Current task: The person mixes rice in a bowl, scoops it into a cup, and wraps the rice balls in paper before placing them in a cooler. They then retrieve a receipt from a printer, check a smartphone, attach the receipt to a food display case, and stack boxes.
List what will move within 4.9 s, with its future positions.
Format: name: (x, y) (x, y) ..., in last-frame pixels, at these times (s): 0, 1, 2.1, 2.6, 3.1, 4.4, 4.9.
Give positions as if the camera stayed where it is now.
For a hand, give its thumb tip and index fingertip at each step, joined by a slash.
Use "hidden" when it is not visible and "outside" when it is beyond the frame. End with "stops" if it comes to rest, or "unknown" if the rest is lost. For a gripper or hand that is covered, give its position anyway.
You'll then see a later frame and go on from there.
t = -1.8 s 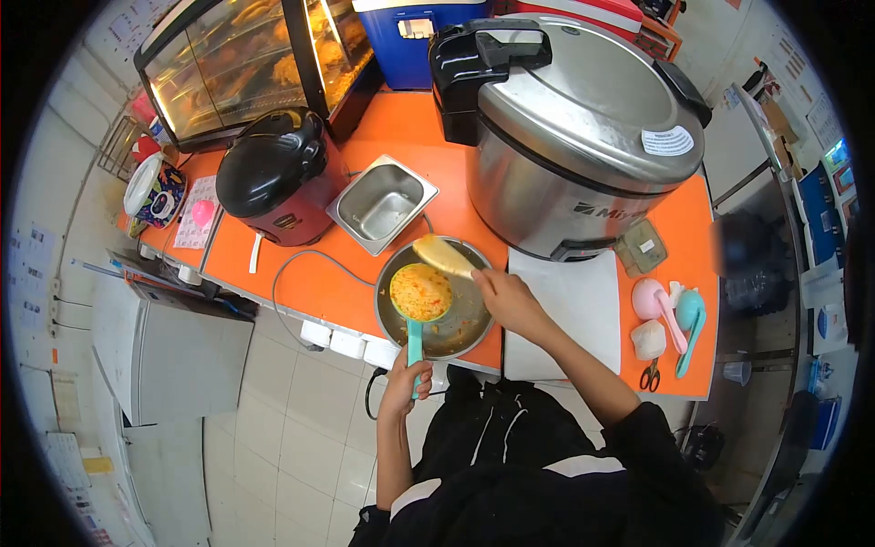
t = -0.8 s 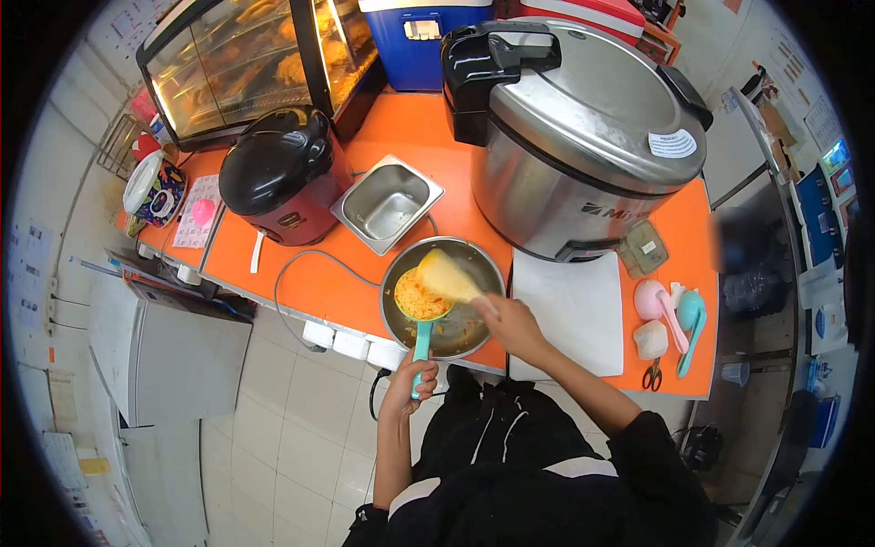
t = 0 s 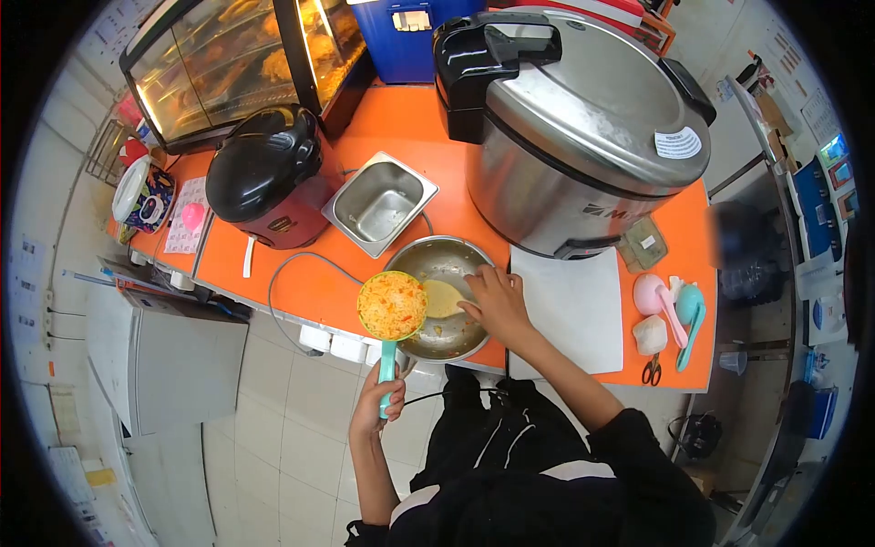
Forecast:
cream rice paddle: (450, 301) (473, 289) stops
teal rice mold scoop: (390, 334) (580, 304) (575, 295) (435, 305) (440, 301) stops
rice ball: (392, 305) (574, 294) hidden (581, 305) (581, 305) (581, 305) hidden
left hand: (399, 380)/(395, 371) (572, 359)/(543, 320) (545, 368)/(545, 340) (546, 350)/(549, 333) (554, 366)/(550, 347) (584, 379)/(588, 360) (602, 358)/(589, 322)
right hand: (464, 297)/(473, 278) (608, 298)/(597, 311) (591, 318)/(602, 302) (510, 349)/(510, 323) (591, 361)/(587, 350) (618, 307)/(619, 312) (579, 282)/(580, 262)

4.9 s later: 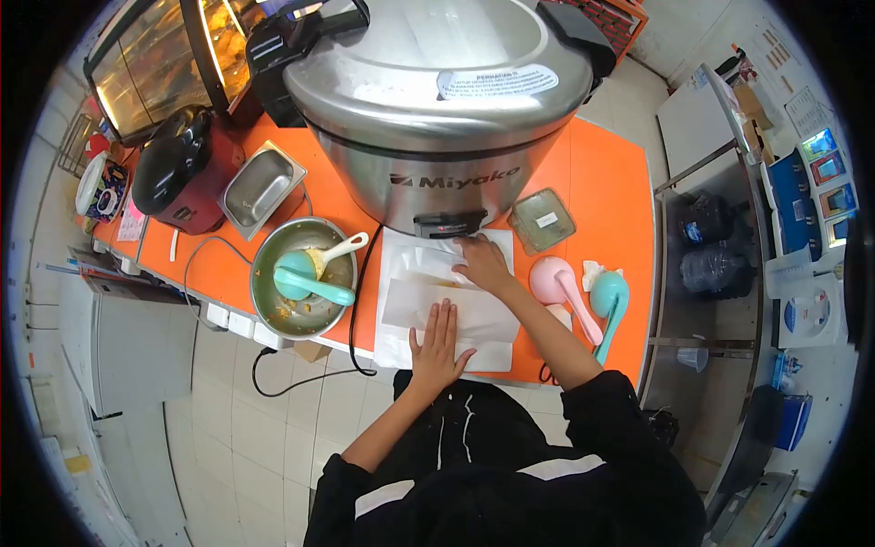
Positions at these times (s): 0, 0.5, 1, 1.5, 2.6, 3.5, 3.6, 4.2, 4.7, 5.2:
white wrapping paper sheet: (451, 295) (448, 293) (449, 303) (443, 313) (449, 310) hidden hidden hidden hidden hidden
rice ball: hidden hidden hidden hidden (450, 311) (464, 290) (468, 291) (450, 316) (431, 337) (431, 333)
pink rice mold scoop: (562, 289) (562, 289) (562, 289) (562, 289) (562, 289) (562, 289) (562, 289) (565, 290) (464, 297) (449, 300)
left hand: (474, 349)/(453, 308) (478, 338)/(449, 299) (473, 337)/(451, 295) (413, 327)/(397, 300) (425, 302)/(441, 281) (469, 323)/(436, 281) (471, 322)/(441, 277) (465, 315)/(457, 305) (438, 346)/(434, 323) (437, 343)/(432, 324)
right hand: (455, 264)/(458, 242) (452, 277)/(449, 270) (451, 291)/(445, 287) (435, 335)/(443, 309) (479, 300)/(479, 278) (479, 288)/(481, 272) (480, 290)/(480, 272) (578, 314)/(584, 298) (493, 319)/(491, 301) (546, 329)/(556, 319)

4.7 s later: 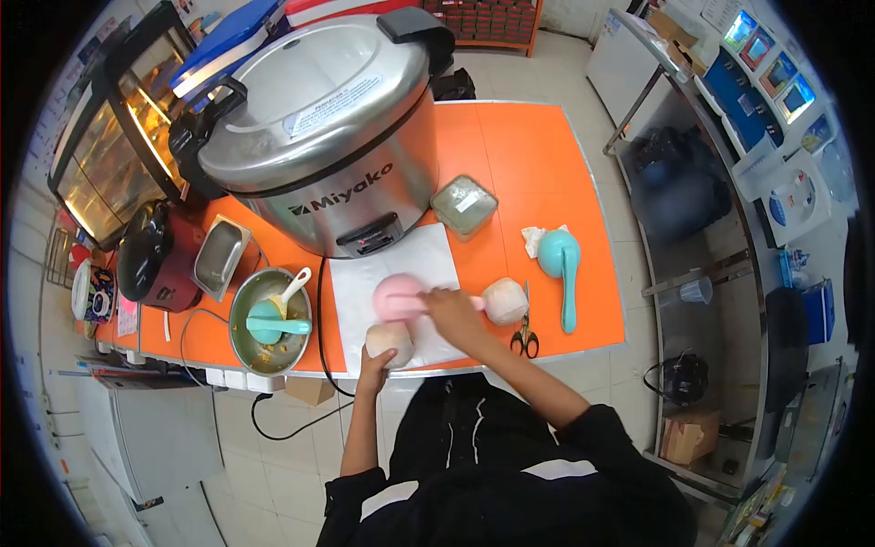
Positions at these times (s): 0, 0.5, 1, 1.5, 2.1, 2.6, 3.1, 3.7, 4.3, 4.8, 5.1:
rice ball: (390, 343) (392, 338) (424, 365) (665, 274) hidden hidden hidden hidden (286, 18) (253, 29) (271, 13)
paper-wrapped rice ball: (505, 301) (499, 305) (548, 321) (724, 233) (649, 89) (540, 1) outside outside (282, 5) (247, 18) (263, 2)
blue cooler lid: (230, 41) (230, 41) (230, 41) (230, 41) (230, 41) (230, 41) (230, 41) (230, 41) (230, 41) (249, 32) (246, 24)
left hand: (396, 350)/(391, 331) (393, 347)/(389, 332) (461, 366)/(436, 348) (689, 236)/(685, 235) (648, 90)/(635, 92) (539, 5)/(529, 15) outside outside outside outside outside
right hand: (436, 309)/(429, 293) (497, 305)/(509, 293) (552, 323)/(556, 292) (728, 236)/(719, 218) (652, 87)/(649, 81) outside/(529, 0) outside outside outside/(275, 10) (242, 9)/(241, 24) outside/(258, 7)

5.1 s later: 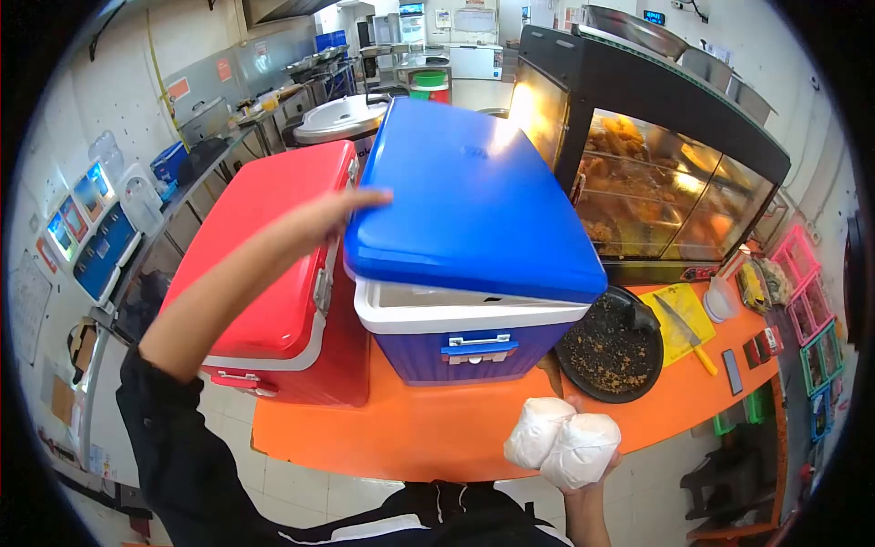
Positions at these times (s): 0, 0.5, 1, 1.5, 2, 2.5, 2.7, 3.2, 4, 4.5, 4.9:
rice ball: (537, 432) (423, 196) hidden hidden hidden (408, 326) (408, 326) hidden hidden hidden hidden
paper-wrapped rice ball: (581, 451) (437, 186) hidden hidden hidden (437, 314) (437, 314) hidden hidden hidden hidden
blue cooler lid: (468, 198) (600, 138) (602, 171) (624, 152) (640, 148) (611, 154) (573, 144) (491, 213) hidden hidden hidden
left hand: (389, 194)/(379, 214) (559, 17)/(543, 10) (463, 66)/(481, 35) (437, 131)/(460, 97) (453, 82)/(475, 58) (478, 39)/(501, 23) (454, 55)/(479, 29) unknown
right hand: (625, 449)/(571, 392) (456, 155)/(431, 165) (424, 251)/(423, 271) (443, 334)/(445, 341) (459, 331)/(456, 338) (428, 283)/(421, 267) (392, 369)/(373, 339) unknown

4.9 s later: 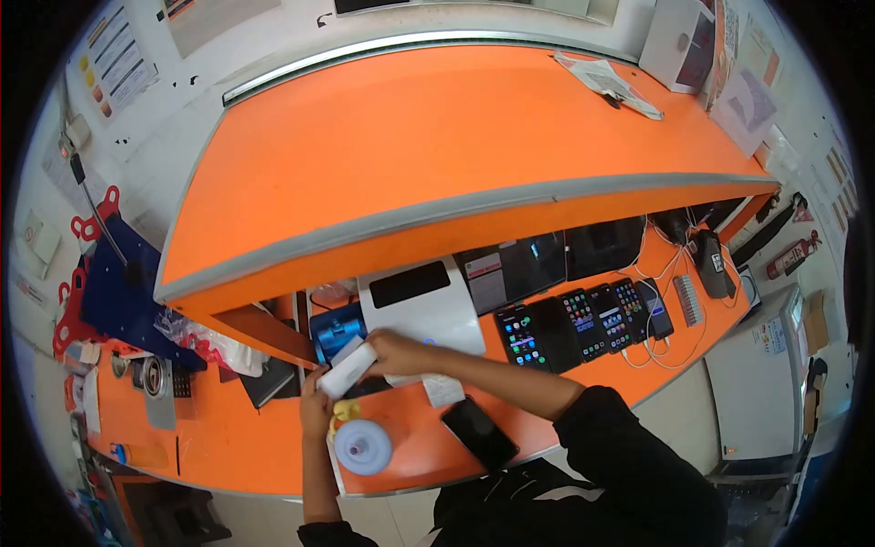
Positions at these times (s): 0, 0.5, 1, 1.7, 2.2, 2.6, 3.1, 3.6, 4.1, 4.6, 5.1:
printed paper receipt: (347, 371) (538, 446) (561, 437) (572, 439) (565, 443) (552, 474) (542, 466) (554, 455) (525, 496) outside hidden
left hand: (336, 392)/(331, 379) (361, 503)/(341, 486) (548, 463)/(510, 444) (570, 463)/(516, 445) (563, 465)/(531, 442) (542, 475)/(502, 458) (531, 470)/(489, 456) (535, 466)/(496, 450) (527, 487)/(479, 478) outside outside
right hand: (364, 395)/(354, 375) (524, 456)/(509, 444) (532, 387)/(518, 388) (542, 377)/(526, 381) (534, 379)/(518, 379) (543, 297)/(540, 274) (540, 290)/(538, 265) (516, 328)/(507, 304) (522, 403)/(514, 390) outside outside

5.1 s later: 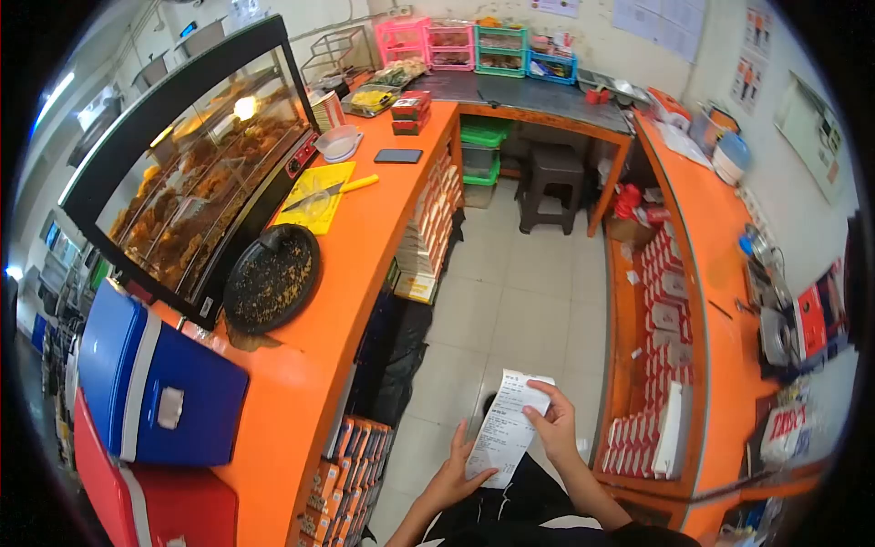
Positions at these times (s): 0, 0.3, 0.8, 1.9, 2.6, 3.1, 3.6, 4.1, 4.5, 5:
printed paper receipt: (509, 428) (401, 271) (355, 197) (391, 185) (394, 186) (396, 189) (395, 189) (393, 187) (393, 187) (385, 164)
left hand: (496, 471)/(459, 421) (417, 321)/(375, 298) (372, 218)/(333, 223) (402, 186)/(377, 186) (406, 187)/(382, 187) (410, 190)/(386, 189) (409, 190)/(385, 189) (407, 188)/(384, 186) (406, 188)/(383, 187) (395, 166)/(369, 169)
right hand: (525, 409)/(529, 382) (406, 253)/(399, 239) (358, 183)/(347, 178) (402, 168)/(402, 154) (407, 162)/(404, 147) (403, 158)/(398, 147) (402, 157)/(398, 147) (403, 155)/(398, 147) (402, 158)/(396, 146) (385, 158)/(376, 161)

